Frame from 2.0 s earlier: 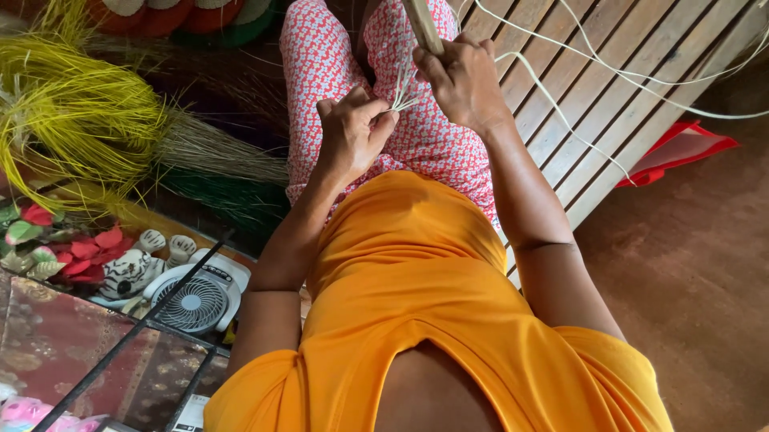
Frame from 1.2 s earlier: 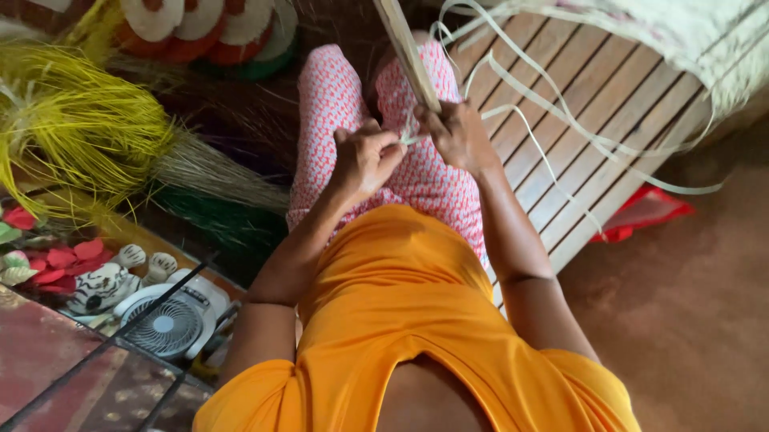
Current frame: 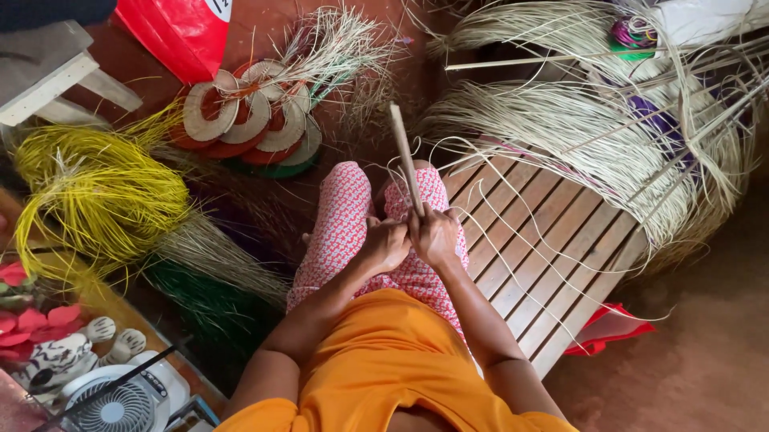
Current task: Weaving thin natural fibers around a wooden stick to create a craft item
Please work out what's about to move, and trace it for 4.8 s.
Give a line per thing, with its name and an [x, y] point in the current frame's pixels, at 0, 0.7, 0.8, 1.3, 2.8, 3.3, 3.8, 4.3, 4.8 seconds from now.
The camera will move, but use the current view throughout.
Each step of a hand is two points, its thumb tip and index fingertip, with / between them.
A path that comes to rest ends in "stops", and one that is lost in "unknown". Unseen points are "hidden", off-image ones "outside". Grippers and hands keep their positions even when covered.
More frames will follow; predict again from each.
flat wooden stick: [406, 162] [452, 162] [424, 171] [418, 154] [458, 142] [547, 157] [418, 149] [507, 154] [515, 158]
small bunch of pale fiber strips: [410, 228] [429, 231] [421, 230] [412, 223] [425, 218] [435, 237] [406, 218] [435, 236] [435, 208]
left hand: [409, 237]/[407, 240] [408, 239]/[395, 254] [408, 235]/[396, 249] [417, 236]/[406, 246] [423, 238]/[422, 247] [393, 248]/[392, 257] [410, 229]/[411, 238] [402, 262]/[398, 273] [351, 184]/[340, 153]
right hand: [410, 214]/[418, 219] [444, 204]/[443, 215] [430, 212]/[427, 226] [413, 209]/[422, 217] [439, 193]/[444, 206] [518, 190]/[517, 200] [414, 204]/[422, 215] [486, 185]/[486, 194] [501, 183]/[494, 197]

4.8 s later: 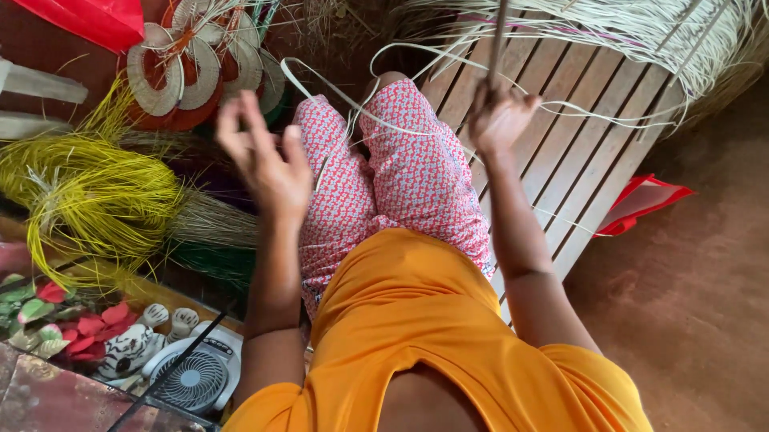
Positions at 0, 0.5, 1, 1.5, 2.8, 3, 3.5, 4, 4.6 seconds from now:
flat wooden stick: [497, 42] [404, 60] [471, 49] [468, 55] [364, 76] [343, 90] [493, 52] [436, 61] [393, 68]
small bunch of pale fiber strips: [415, 131] [396, 141] [422, 158] [397, 160] [381, 184] [367, 175] [390, 176] [424, 137] [399, 144]
left hand: [296, 133]/[264, 100] [398, 150]/[402, 155] [395, 189]/[391, 197] [371, 185]/[366, 192] [370, 192]/[367, 199] [375, 190]/[370, 197] [325, 218]/[323, 223] [417, 152]/[421, 136] [406, 157]/[406, 164]
right hand: [485, 81]/[481, 99] [404, 115]/[415, 129] [456, 92]/[461, 104] [460, 103]/[457, 115] [394, 148]/[390, 154] [363, 161]/[376, 168] [472, 92]/[477, 112] [434, 105]/[437, 109] [404, 123]/[416, 128]

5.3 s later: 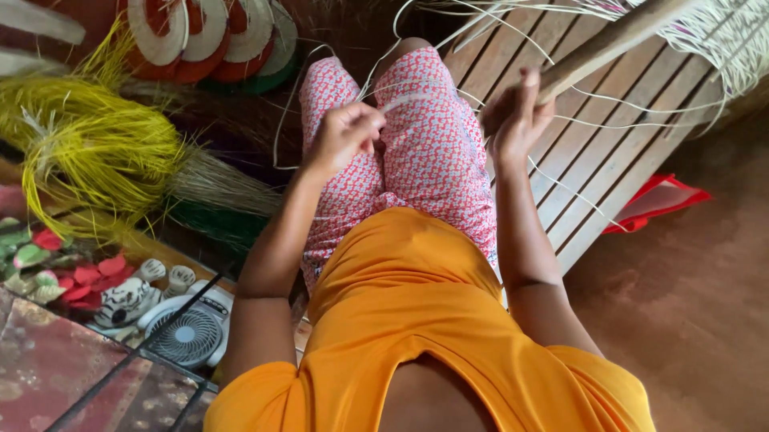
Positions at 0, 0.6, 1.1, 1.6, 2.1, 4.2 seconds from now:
flat wooden stick: [597, 50] [439, 61] [410, 67] [411, 57] [573, 37] hidden
small bunch of pale fiber strips: [415, 98] [346, 60] [368, 81] [387, 108] [430, 107] [442, 88]
left hand: [377, 118]/[380, 124] [287, 82]/[273, 74] [369, 82]/[367, 89] [387, 100]/[388, 99] [357, 104]/[354, 123] [391, 116]/[388, 127]
right hand: [523, 74]/[511, 87] [407, 125]/[404, 119] [386, 121]/[389, 139] [397, 100]/[385, 113] [511, 61]/[507, 63] unknown

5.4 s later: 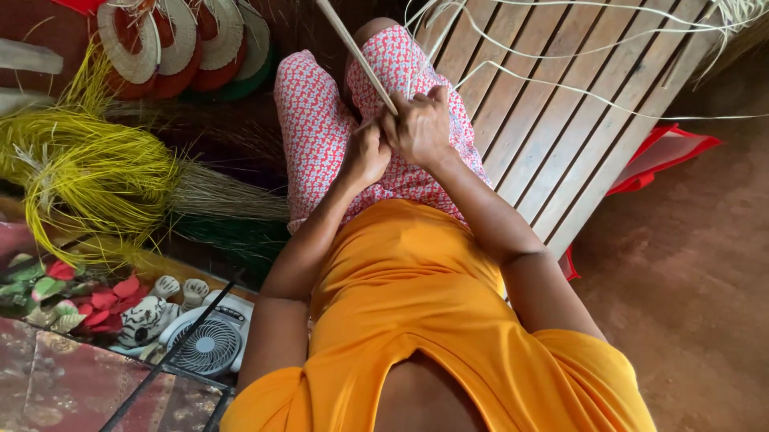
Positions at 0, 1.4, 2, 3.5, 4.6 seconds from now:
flat wooden stick: [358, 55] [432, 59] [354, 65] [526, 39] [339, 78]
small bunch of pale fiber strips: [390, 120] [406, 125] [393, 142] [427, 123] [384, 137]
left hand: [391, 130]/[394, 135] [379, 147]/[378, 160] [392, 147]/[386, 155] [376, 169]/[364, 185] [389, 159]/[389, 156]
right hand: [386, 111]/[392, 113] [424, 92]/[418, 114] [378, 122]/[398, 148] [516, 49]/[518, 35] [372, 131]/[384, 134]

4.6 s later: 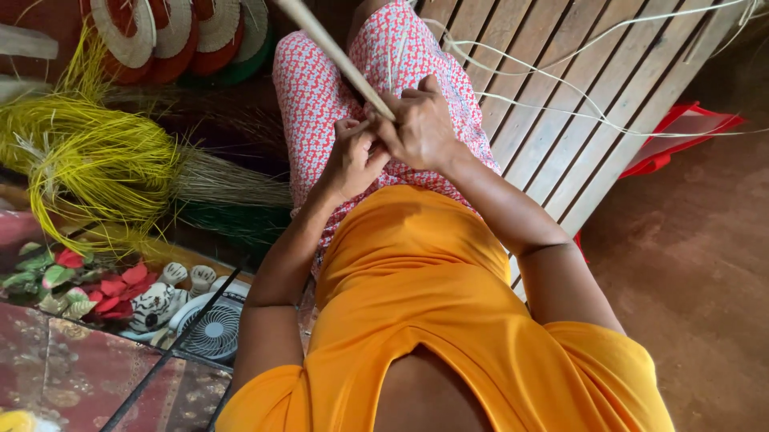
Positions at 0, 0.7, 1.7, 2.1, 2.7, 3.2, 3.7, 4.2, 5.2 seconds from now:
flat wooden stick: [336, 56] [533, 16] [415, 40] [547, 22] [425, 48] [402, 46] [472, 32] [509, 26] [560, 18]
small bunch of pale fiber strips: [384, 120] [417, 107] [392, 130] [412, 130] [398, 101] [387, 94] [418, 116] [396, 120] [429, 147]
left hand: [390, 143]/[391, 140] [364, 157]/[343, 169] [371, 163]/[353, 174] [340, 180]/[320, 192] [415, 134]/[407, 143] [403, 138]/[393, 140] [398, 166]/[371, 176] [378, 174]/[349, 180] [353, 227]/[322, 231]
right hand: [372, 113]/[385, 117] [520, 19]/[514, 28] [415, 65]/[420, 86] [538, 29]/[542, 1] [421, 87]/[431, 102] [401, 85]/[416, 100] [460, 50]/[456, 60] [528, 60]/[499, 48] [548, 22]/[539, 32]

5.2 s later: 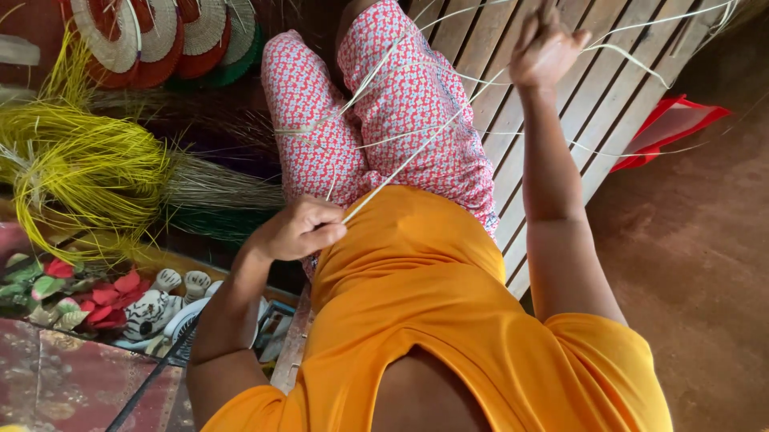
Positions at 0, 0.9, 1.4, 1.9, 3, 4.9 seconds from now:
flat wooden stick: [547, 12] [401, 37] [537, 2] [348, 59] [451, 20] [390, 48]
small bunch of pale fiber strips: [421, 144] [389, 107] [404, 126] [357, 109] [373, 90] [377, 123]
left hand: [346, 227]/[315, 231] [389, 136]/[380, 150] [335, 193]/[337, 200] [370, 142]/[368, 155] [332, 126]/[349, 108] [368, 151]/[367, 160]
right hand: [535, 17]/[526, 26] [396, 64]/[403, 84] [521, 0]/[519, 18] [357, 115]/[371, 123] [444, 40]/[445, 63] [406, 88]/[404, 97]

